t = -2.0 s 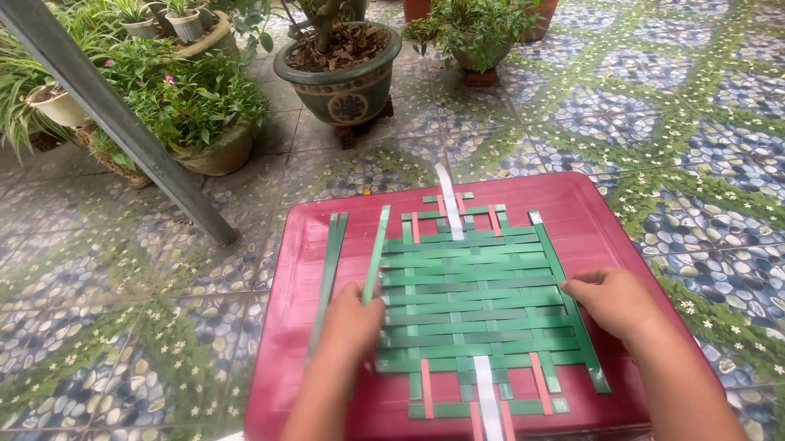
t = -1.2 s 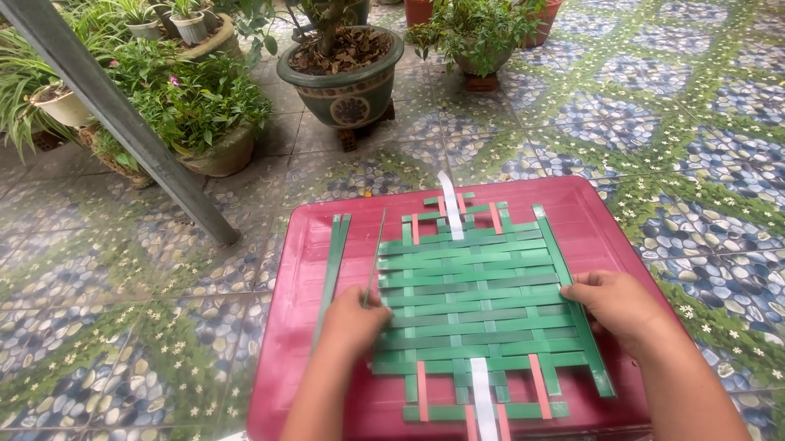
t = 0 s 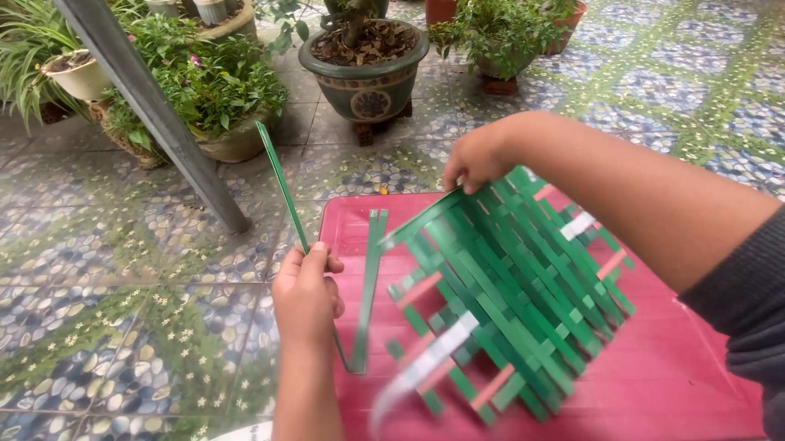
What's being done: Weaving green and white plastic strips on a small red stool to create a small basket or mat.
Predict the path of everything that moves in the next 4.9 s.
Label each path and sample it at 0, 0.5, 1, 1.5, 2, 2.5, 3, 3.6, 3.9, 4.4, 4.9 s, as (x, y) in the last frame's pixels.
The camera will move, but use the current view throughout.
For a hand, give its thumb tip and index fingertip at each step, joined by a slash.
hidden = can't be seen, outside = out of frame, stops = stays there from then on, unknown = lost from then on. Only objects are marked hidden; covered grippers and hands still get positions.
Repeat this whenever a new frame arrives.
woven green plastic strip mat: (509, 288) (463, 317) (479, 300) (479, 300) (484, 310) (485, 309) (546, 215) (560, 289) (593, 368) (568, 310) (547, 277)
long green plastic strip: (304, 245) (297, 241) (453, 264) (618, 308) (593, 321) (597, 313) (727, 234) outside (764, 225) (736, 197) (742, 184)
left hand: (318, 247)/(328, 254) (306, 244)/(323, 248) (452, 270)/(465, 273) (512, 311)/(508, 306) (373, 280)/(353, 270) (380, 273)/(374, 265) (405, 262)/(414, 237) (485, 343)/(484, 366) (506, 408)/(496, 439) (427, 278)/(362, 219) (380, 224)/(381, 233)
right hand: (469, 193)/(454, 192) (370, 279)/(363, 284) (520, 263)/(501, 241) (612, 276)/(590, 282) (568, 311)/(555, 313) (569, 301)/(559, 307) (661, 252)/(671, 268) (713, 251)/(717, 248) (698, 278)/(702, 276) (664, 241)/(709, 249) (678, 213)/(670, 213)

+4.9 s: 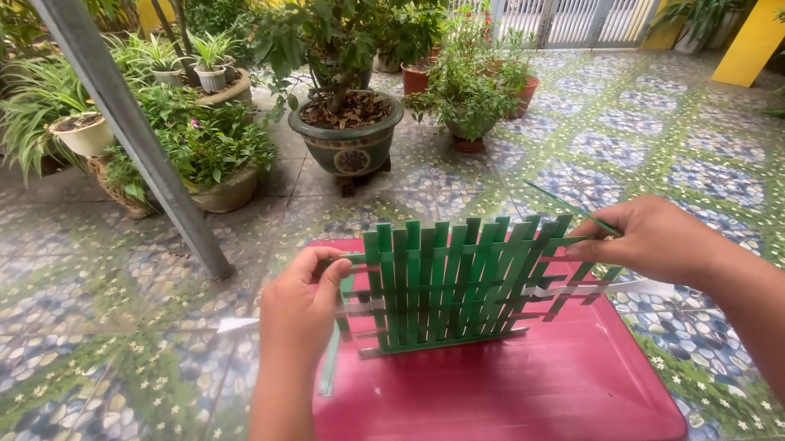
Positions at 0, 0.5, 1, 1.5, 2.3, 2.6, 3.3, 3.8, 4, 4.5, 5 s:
woven green plastic strip mat: (451, 292) (456, 302) (450, 306) (454, 305) (435, 309) (444, 337) (414, 339) (406, 340) stops
long green plastic strip: (610, 229) (634, 257) (632, 273) (616, 238) (572, 250) (596, 259) (517, 247) (497, 236) (489, 237) (484, 232) (489, 226)
left hand: (346, 261)/(347, 269) (339, 274)/(345, 283) (344, 280)/(341, 285) (391, 268)/(390, 267) (386, 270)/(388, 271) (396, 285)/(397, 285) (386, 281)/(389, 277) (386, 279)/(384, 278) (384, 281)/(381, 280) (381, 282)/(386, 265) (381, 283)/(382, 273)
right hand: (570, 251)/(569, 251) (582, 269)/(575, 273) (578, 284)/(575, 291) (587, 248)/(581, 236) (539, 265)/(548, 263) (552, 281)/(586, 284) (466, 257)/(440, 216) (436, 255)/(411, 228) (425, 260)/(401, 238) (423, 262)/(394, 241) (424, 260)/(397, 233)

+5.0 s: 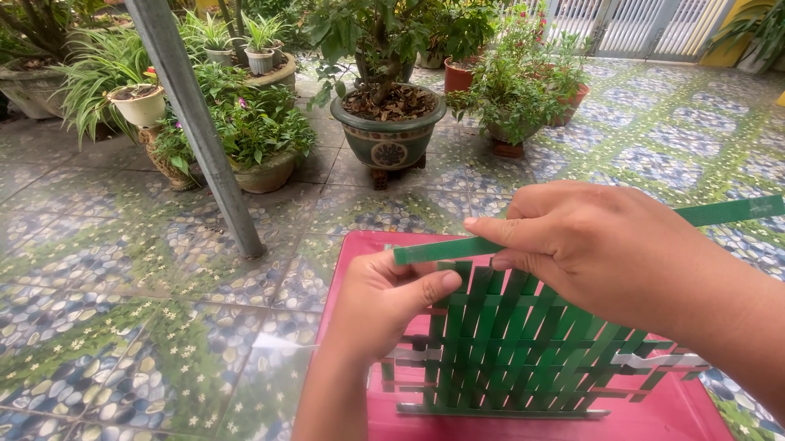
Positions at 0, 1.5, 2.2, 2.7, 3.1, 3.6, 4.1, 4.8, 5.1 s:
woven green plastic strip mat: (515, 345) (550, 343) (554, 350) (556, 356) stops
long green plastic strip: (586, 232) (623, 161) (548, 139) (545, 122) (546, 141) (582, 188) (602, 243) (582, 179) (592, 233)
left hand: (455, 280)/(453, 270) (456, 275)/(450, 282) (448, 268)/(439, 272) (453, 268)/(442, 295) (455, 269)/(447, 295) (469, 283)/(455, 289) (474, 289)/(460, 302) (486, 277)/(465, 292) (483, 288)/(456, 297)
right hand: (505, 261)/(475, 229) (721, 278)/(757, 237) (670, 309)/(667, 306) (669, 311)/(669, 308) (670, 311)/(672, 307) (672, 312)/(674, 305) (668, 315)/(671, 305) stops

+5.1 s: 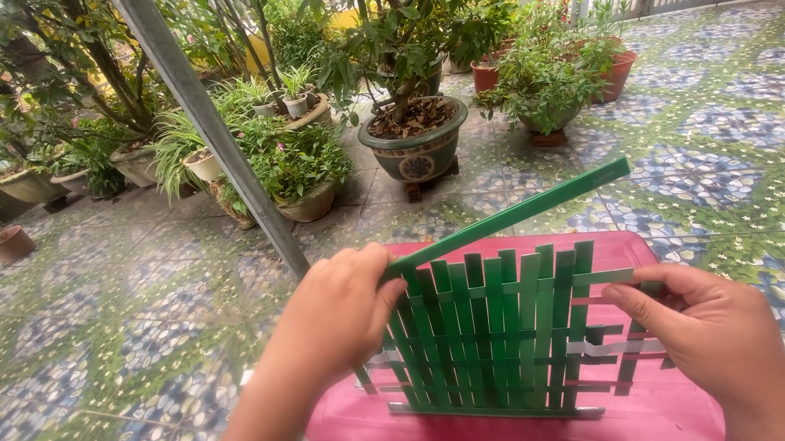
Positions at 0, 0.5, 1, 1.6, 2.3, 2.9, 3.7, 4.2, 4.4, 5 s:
long green plastic strip: (497, 223) (497, 228) (487, 202) (460, 189) (484, 210) (493, 236) (480, 227) (482, 236) (483, 254) (474, 236)
left hand: (398, 283)/(380, 293) (404, 272)/(394, 277) (398, 272)/(403, 273) (395, 271)/(397, 284) (400, 273)/(402, 280) (406, 280)/(411, 280) (422, 275)/(409, 278) (423, 273)/(398, 290) (432, 281)/(412, 283) (429, 263)/(410, 277)

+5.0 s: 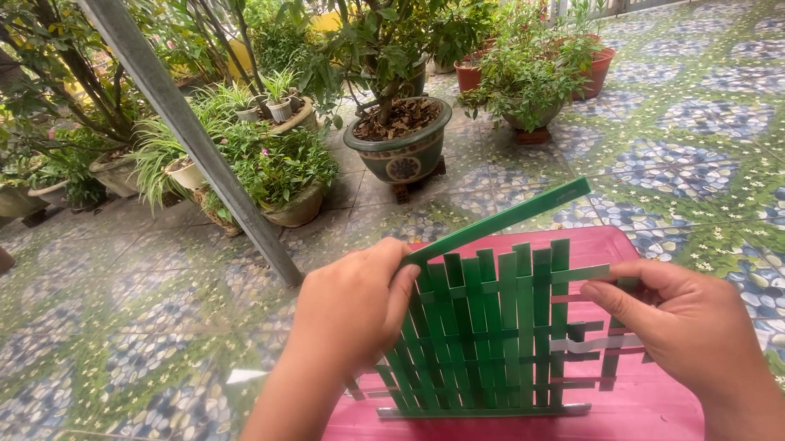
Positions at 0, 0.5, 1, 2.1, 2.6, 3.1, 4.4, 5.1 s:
long green plastic strip: (454, 240) (449, 237) (446, 234) (450, 256) (449, 254) (450, 255) stops
left hand: (410, 269)/(391, 284) (409, 268)/(397, 281) (407, 264)/(403, 269) (430, 272)/(409, 286) (429, 275)/(405, 283) (441, 269)/(433, 255) (465, 263)/(446, 265) (468, 272)/(440, 280)

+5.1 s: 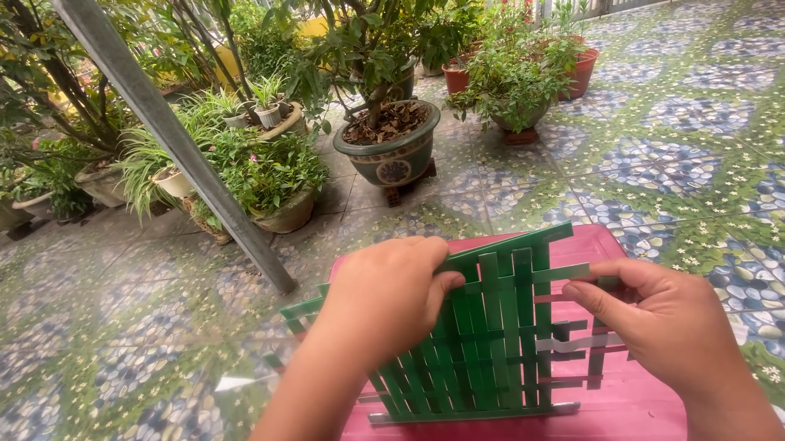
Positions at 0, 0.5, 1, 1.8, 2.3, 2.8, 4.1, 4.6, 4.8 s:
woven green plastic strip mat: (455, 339) (456, 340) (456, 340) (456, 342) (461, 347) (463, 348) stops
left hand: (453, 275)/(426, 284) (464, 288)/(418, 290) (463, 277)/(438, 271) (458, 264)/(430, 280) (472, 281)/(443, 279) (485, 269)/(456, 266) (501, 258)/(470, 271) (496, 262)/(470, 273) (501, 265)/(474, 272)

